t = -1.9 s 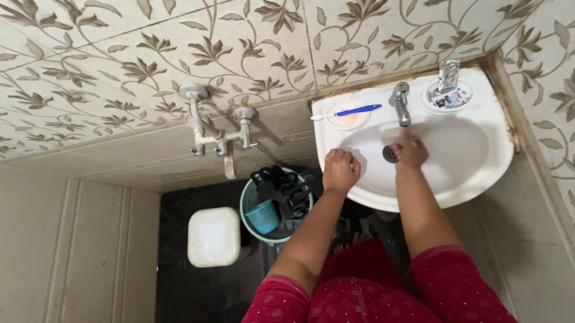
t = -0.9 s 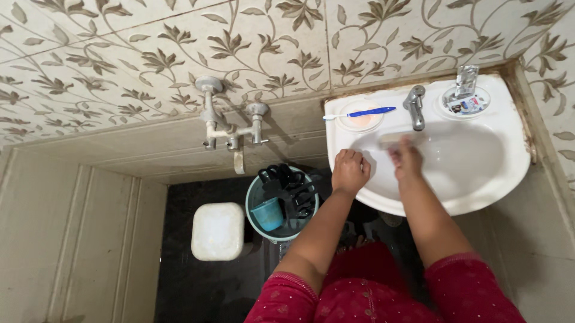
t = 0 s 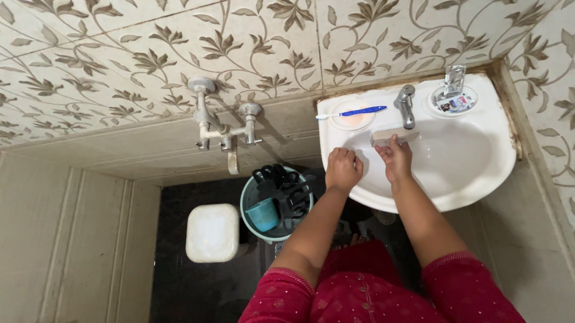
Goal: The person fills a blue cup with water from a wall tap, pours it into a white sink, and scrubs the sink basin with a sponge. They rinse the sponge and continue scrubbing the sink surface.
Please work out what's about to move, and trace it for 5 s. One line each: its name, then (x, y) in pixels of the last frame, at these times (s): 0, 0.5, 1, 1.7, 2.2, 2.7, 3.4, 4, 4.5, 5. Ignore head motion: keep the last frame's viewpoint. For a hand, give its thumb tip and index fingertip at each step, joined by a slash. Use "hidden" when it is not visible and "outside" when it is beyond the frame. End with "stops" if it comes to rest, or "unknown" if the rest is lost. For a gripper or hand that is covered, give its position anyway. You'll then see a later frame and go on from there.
white rectangular scrubbing sponge: (395, 136) (384, 141) (408, 136) (379, 138) (386, 138) (384, 137) (436, 137) (407, 140) (415, 139) (420, 139)
right hand: (395, 136)/(392, 136) (386, 142)/(390, 142) (403, 135)/(401, 139) (379, 137)/(382, 140) (386, 137)/(388, 140) (391, 136)/(387, 141) (436, 130)/(428, 139) (406, 136)/(403, 142) (417, 130)/(409, 138) (417, 131)/(414, 135)

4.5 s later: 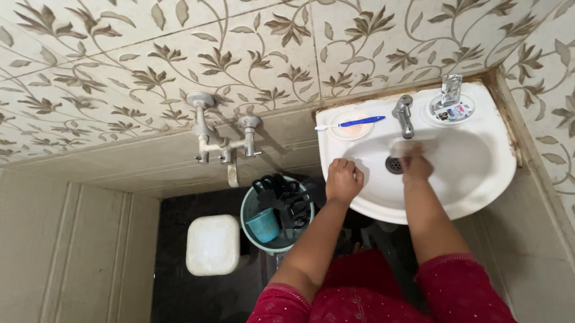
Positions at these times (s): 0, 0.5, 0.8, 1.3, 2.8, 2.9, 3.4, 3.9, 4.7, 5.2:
white rectangular scrubbing sponge: (414, 147) (419, 147) (385, 150) (385, 148) (398, 150) (398, 152) (398, 151) (399, 152) (404, 158) (391, 152)
blue and white toothbrush: (350, 123) (350, 123) (350, 123) (350, 123) (363, 120) (363, 122) (360, 121) (361, 118) (357, 121) (359, 123)
left hand: (355, 168)/(354, 169) (354, 169)/(352, 170) (355, 169)/(352, 170) (356, 169)/(354, 170) (353, 136)/(349, 120) (351, 132)/(350, 123) (345, 127)/(347, 121) (345, 124)/(347, 122) (348, 126)/(349, 119) (373, 147)/(380, 134)
right hand: (416, 139)/(408, 146) (415, 139)/(413, 143) (384, 148)/(385, 150) (386, 148)/(386, 152) (396, 144)/(395, 148) (395, 144)/(395, 148) (395, 143)/(394, 149) (398, 144)/(397, 149) (403, 148)/(416, 161) (384, 148)/(393, 150)

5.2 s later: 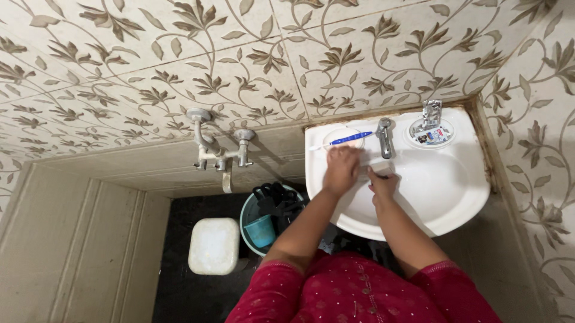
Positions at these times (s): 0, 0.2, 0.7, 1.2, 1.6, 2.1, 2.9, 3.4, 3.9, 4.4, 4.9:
white rectangular scrubbing sponge: (376, 170) (388, 170) (386, 166) (371, 165) (357, 166) (353, 167) (404, 177) (388, 181) (371, 185) (355, 189) (320, 184)
left hand: (354, 164)/(359, 152) (353, 194)/(358, 186) (342, 190)/(345, 181) (339, 189)/(340, 178) (338, 187)/(338, 179) (338, 188)/(338, 179) (335, 185)/(335, 179) (336, 188)/(337, 180) (335, 189)/(337, 182) (332, 186)/(334, 179) (302, 221)/(294, 208)
right hand: (369, 165)/(378, 167) (387, 162)/(398, 165) (384, 160)/(392, 165) (370, 163)/(384, 159) (363, 166)/(373, 168) (357, 170)/(365, 172) (384, 184)/(405, 178) (407, 189)/(417, 175) (372, 198)/(379, 180) (351, 201)/(356, 183) (318, 195)/(316, 173)

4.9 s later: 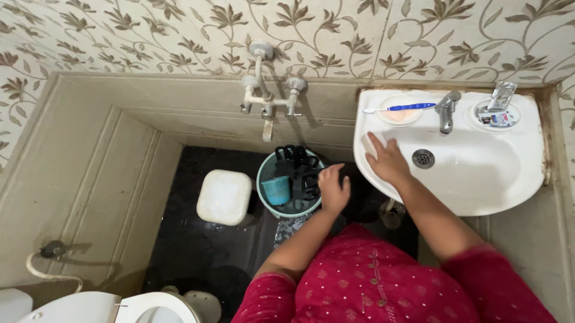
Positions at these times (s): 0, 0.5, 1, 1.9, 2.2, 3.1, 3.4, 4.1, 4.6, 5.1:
white rectangular scrubbing sponge: (373, 147) (405, 189) (362, 135) (375, 150) (378, 153) (368, 143) (359, 139) (366, 127) (428, 189) (348, 125)
left hand: (346, 180)/(341, 165) (363, 182)/(362, 163) (355, 182)/(360, 165) (359, 179)/(362, 162) (359, 180)/(363, 164) (355, 183)/(368, 166) (346, 180)/(357, 164) (354, 144)/(351, 130) (352, 140)/(349, 131) (327, 147)/(326, 129)
right hand: (368, 158)/(371, 135) (396, 192)/(396, 167) (355, 140)/(361, 119) (369, 159)/(369, 137) (371, 166)/(370, 144) (361, 153)/(363, 131) (356, 151)/(353, 129) (359, 136)/(365, 114) (417, 197)/(416, 177) (343, 143)/(341, 119)

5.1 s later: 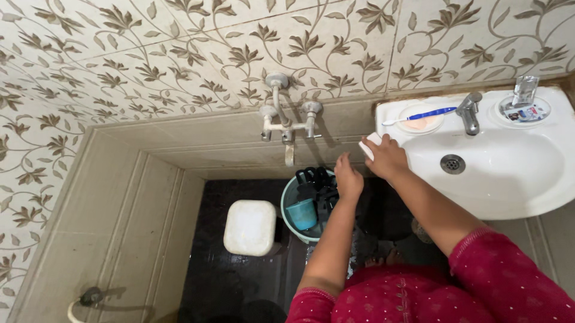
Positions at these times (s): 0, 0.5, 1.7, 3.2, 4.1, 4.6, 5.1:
white rectangular scrubbing sponge: (371, 146) (383, 179) (418, 172) (429, 194) (441, 200) (484, 208) (527, 201)
left hand: (352, 170)/(349, 152) (358, 161)/(353, 149) (403, 174)/(397, 153) (426, 174)/(416, 157) (428, 176)/(423, 161) (438, 179)/(433, 165) (433, 178)/(428, 165)
right hand: (368, 164)/(363, 141) (378, 193)/(372, 170) (413, 179)/(420, 162) (416, 208)/(425, 183) (432, 212)/(438, 189) (468, 214)/(478, 190) (500, 213)/(513, 189)

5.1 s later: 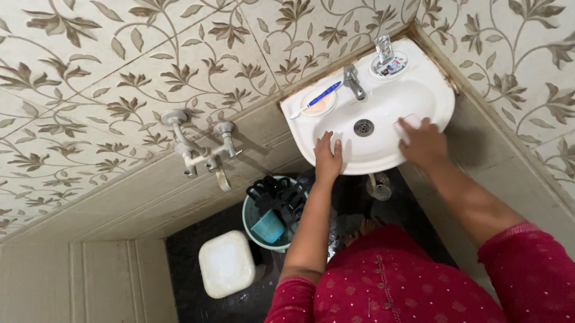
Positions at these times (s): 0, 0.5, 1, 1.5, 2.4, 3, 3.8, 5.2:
white rectangular scrubbing sponge: (409, 127) (347, 156) (401, 134) (441, 107) (431, 77) (400, 114) (364, 155) hidden
left hand: (339, 143)/(331, 133) (336, 143)/(328, 133) (343, 144)/(335, 133) (354, 143)/(347, 132) (376, 136)/(369, 124) (359, 142)/(352, 132) (353, 138)/(348, 133) (404, 145)/(401, 137)
right hand: (397, 146)/(397, 123) (343, 169)/(343, 146) (390, 145)/(390, 124) (425, 125)/(430, 103) (423, 95)/(422, 75) (350, 156)/(348, 155) (358, 147)/(355, 146) (411, 113)/(407, 109)

